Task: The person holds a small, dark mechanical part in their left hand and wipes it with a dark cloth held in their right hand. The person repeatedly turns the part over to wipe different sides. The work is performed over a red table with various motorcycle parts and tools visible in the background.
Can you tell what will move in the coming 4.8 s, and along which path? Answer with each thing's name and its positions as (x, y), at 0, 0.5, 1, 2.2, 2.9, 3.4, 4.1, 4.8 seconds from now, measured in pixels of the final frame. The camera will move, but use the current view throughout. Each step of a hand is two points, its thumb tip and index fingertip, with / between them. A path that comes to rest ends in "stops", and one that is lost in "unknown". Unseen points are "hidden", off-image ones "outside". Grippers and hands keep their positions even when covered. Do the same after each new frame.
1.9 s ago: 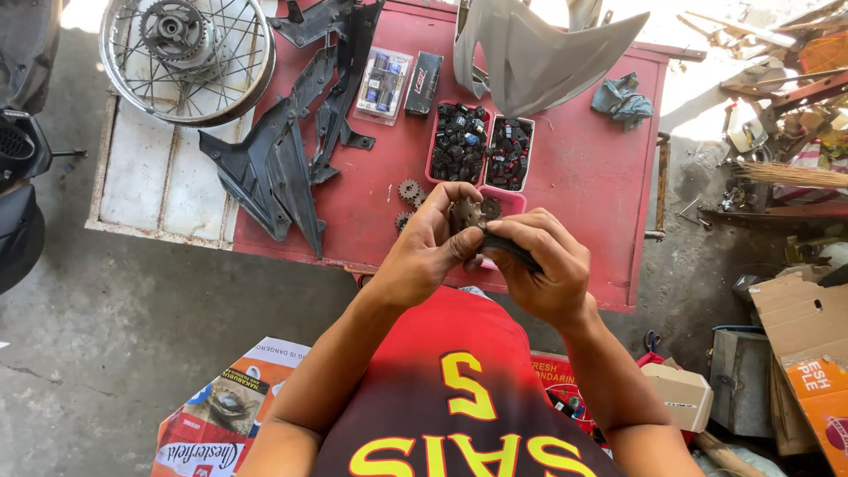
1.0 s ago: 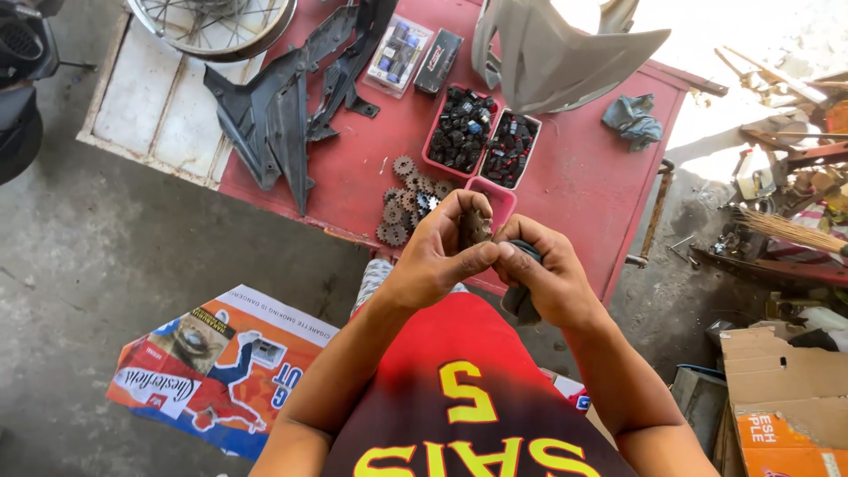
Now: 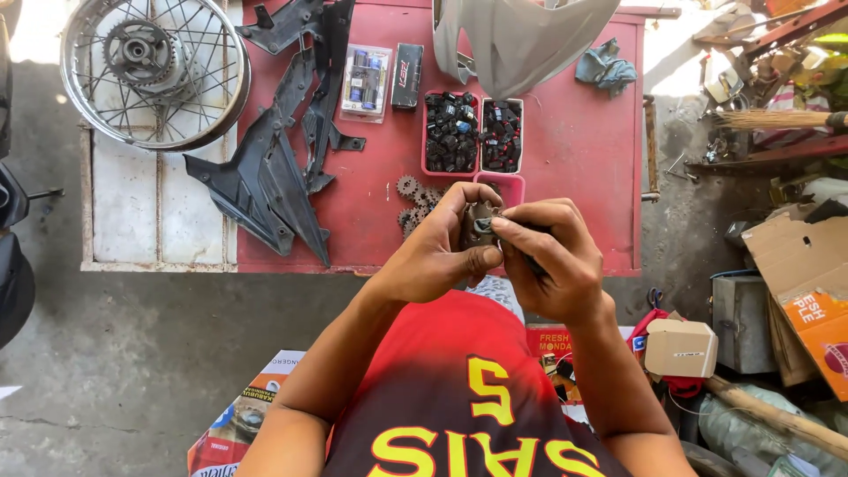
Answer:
small dark metal sprocket: (478, 224) (462, 216) (455, 229) (467, 239) (463, 218) (462, 210) (467, 223) (474, 236)
dark grey wiping cloth: (510, 242) (502, 247) (507, 255) (506, 243) (514, 233) (505, 246) (523, 275) (515, 246)
left hand: (499, 256)/(499, 202) (473, 229)/(478, 200) (472, 248)/(468, 219) (491, 276)/(494, 211) (472, 212)/(480, 192) (474, 217)/(476, 186) (495, 254)/(480, 207) (505, 264)/(505, 209)
right hand: (502, 228)/(491, 221) (484, 239)/(477, 228) (482, 243)/(478, 240) (486, 230)/(487, 233) (489, 220)/(481, 235) (484, 230)/(485, 218) (501, 238)/(498, 245) (500, 231)/(496, 224)

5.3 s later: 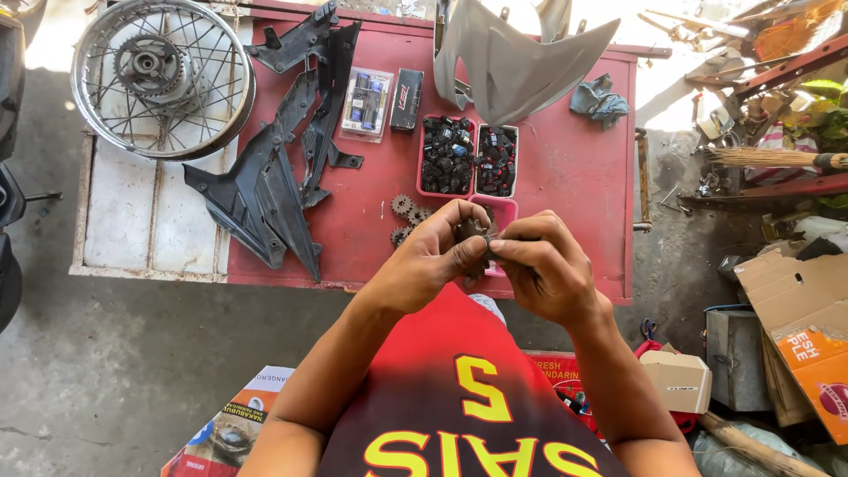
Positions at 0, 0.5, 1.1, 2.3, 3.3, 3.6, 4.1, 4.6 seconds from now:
small dark metal sprocket: (473, 248) (465, 230) (463, 233) (468, 245) (473, 239) stops
dark grey wiping cloth: (506, 252) (517, 254) (515, 260) (519, 252) (512, 273) (524, 295) (523, 242) (528, 237)
left hand: (482, 240)/(493, 222) (484, 243)/(486, 215) (484, 249)/(485, 224) (504, 281)/(497, 232) (499, 260)/(496, 242) (502, 266)/(489, 243) (509, 272)/(513, 220) (505, 274)/(506, 203)
right hand: (494, 246)/(489, 241) (489, 245)/(489, 225) (489, 255)/(493, 244) (498, 244)/(502, 236) (505, 251)/(504, 278) (505, 252)/(524, 273) (508, 236)/(509, 223) (505, 228)/(496, 231)

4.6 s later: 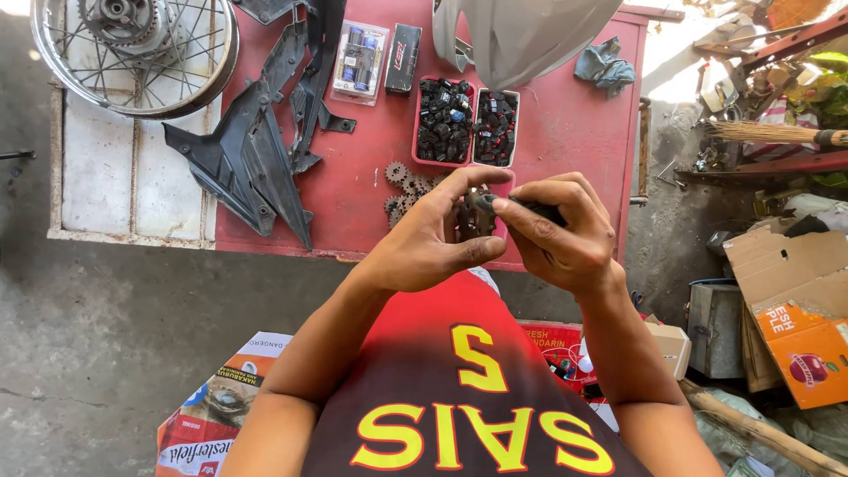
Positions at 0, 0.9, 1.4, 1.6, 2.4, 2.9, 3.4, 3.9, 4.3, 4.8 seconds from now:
small dark metal sprocket: (476, 216) (478, 220) (479, 213) (478, 218) (483, 219) (477, 212) (479, 211) (485, 221) (485, 232) (479, 211)
dark grey wiping cloth: (530, 212) (505, 229) (518, 239) (522, 269) (523, 226) (515, 215) (526, 234) (533, 251) (542, 286) (544, 240)
left hand: (504, 251)/(507, 175) (487, 220)/(500, 198) (504, 237)/(496, 212) (512, 240)/(496, 217) (512, 256)/(513, 202) (496, 226)/(505, 200) (493, 226)/(496, 193) (506, 239)/(489, 211) (509, 252)/(477, 217) (504, 238)/(501, 186)
right hand: (506, 202)/(496, 205) (500, 229)/(500, 212) (506, 223)/(501, 230) (511, 235)/(518, 263) (511, 218)/(508, 220) (508, 211)/(499, 213) (504, 227)/(504, 210) (515, 242)/(511, 243) (520, 238)/(514, 247) (547, 212)/(540, 187)

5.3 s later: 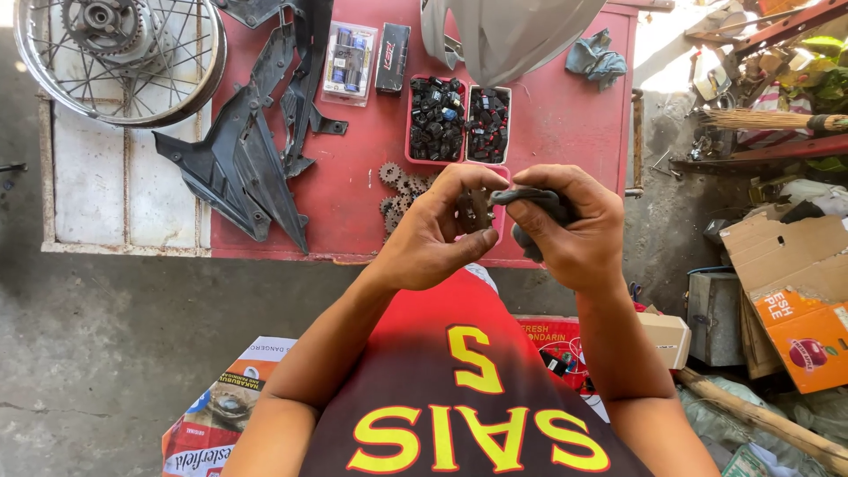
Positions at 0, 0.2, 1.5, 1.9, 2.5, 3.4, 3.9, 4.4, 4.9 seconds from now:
small dark metal sprocket: (473, 211) (476, 208) (473, 214) (475, 223) (478, 220) (471, 216) (471, 230) (475, 223) (480, 227)
dark grey wiping cloth: (538, 212) (534, 207) (524, 232) (524, 271) (531, 226) (521, 239) (524, 264) (521, 226) (507, 230)
left hand: (500, 231)/(504, 176) (500, 241)/(499, 173) (496, 240)/(493, 212) (507, 254)/(496, 230) (510, 265)/(510, 208) (490, 230)/(495, 207) (504, 263)/(496, 225) (510, 264)/(507, 201) (494, 226)/(503, 208)
right hand: (513, 202)/(521, 179) (501, 200)/(504, 191) (502, 228)/(502, 240) (505, 236)/(500, 253) (513, 219)/(512, 207) (507, 231)/(498, 220) (520, 237)/(519, 260) (503, 214)/(491, 218) (500, 224)/(498, 217)

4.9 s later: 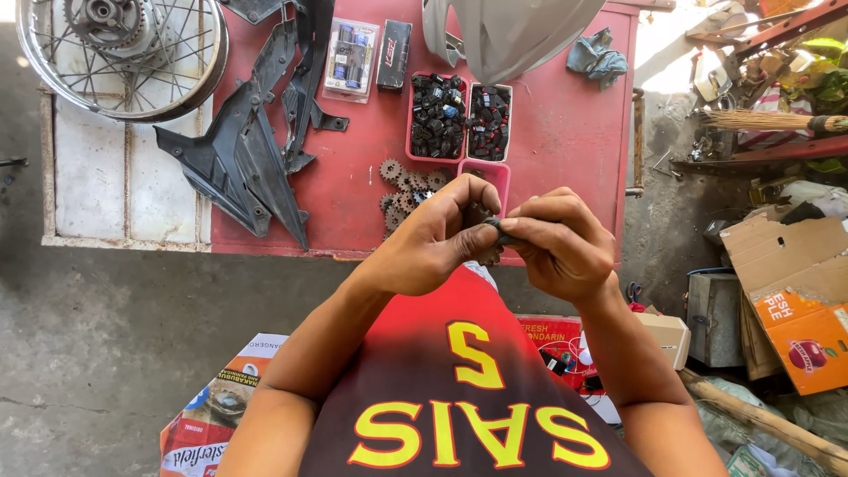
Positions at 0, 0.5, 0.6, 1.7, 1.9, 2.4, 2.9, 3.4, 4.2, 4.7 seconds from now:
small dark metal sprocket: (482, 232) (477, 226) (478, 225) (483, 221) (484, 229) (495, 229) (482, 203) (476, 201) (491, 221) (490, 217)
dark grey wiping cloth: (509, 235) (532, 246) (533, 244) (531, 231) (533, 246) (526, 262) (505, 250) (515, 245) (536, 278) (510, 245)
left hand: (497, 231)/(505, 212) (504, 245)/(504, 221) (505, 246)/(507, 223) (516, 251)/(500, 199) (519, 249)/(503, 204) (533, 246)/(530, 192) (512, 221)/(510, 163) (502, 219)/(490, 172) (506, 243)/(512, 207) (506, 237)/(513, 199)
right hand: (502, 229)/(500, 221) (510, 244)/(511, 231) (511, 242)/(510, 231) (514, 225)/(510, 224) (519, 225)/(515, 225) (532, 214)/(514, 206) (504, 218)/(500, 210) (501, 214)/(500, 211) (515, 237)/(532, 265) (512, 242)/(509, 231)

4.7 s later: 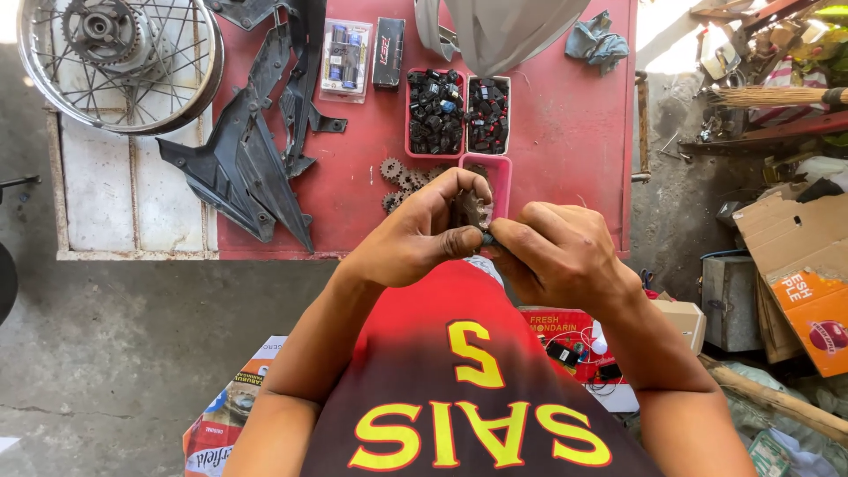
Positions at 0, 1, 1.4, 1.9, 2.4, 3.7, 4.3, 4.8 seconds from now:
small dark metal sprocket: (473, 213) (471, 218) (470, 219) (475, 223) (467, 218) (469, 215) (464, 227) (468, 235)
dark grey wiping cloth: (494, 241) (523, 251) (494, 234) (507, 236) (519, 240) (517, 217) (508, 247) (531, 287)
left hand: (488, 233)/(496, 194) (495, 256)/(501, 200) (499, 250)/(508, 202) (488, 231)/(499, 209) (494, 241)/(492, 218) (486, 220)/(493, 196) (492, 242)/(496, 226) (498, 256)/(487, 246)
right hand: (496, 237)/(493, 227) (520, 238)/(519, 261) (504, 230)/(504, 220) (507, 228)/(500, 217) (498, 225)/(500, 251) (500, 209)/(492, 201) (504, 239)/(498, 250) (500, 243)/(515, 265)

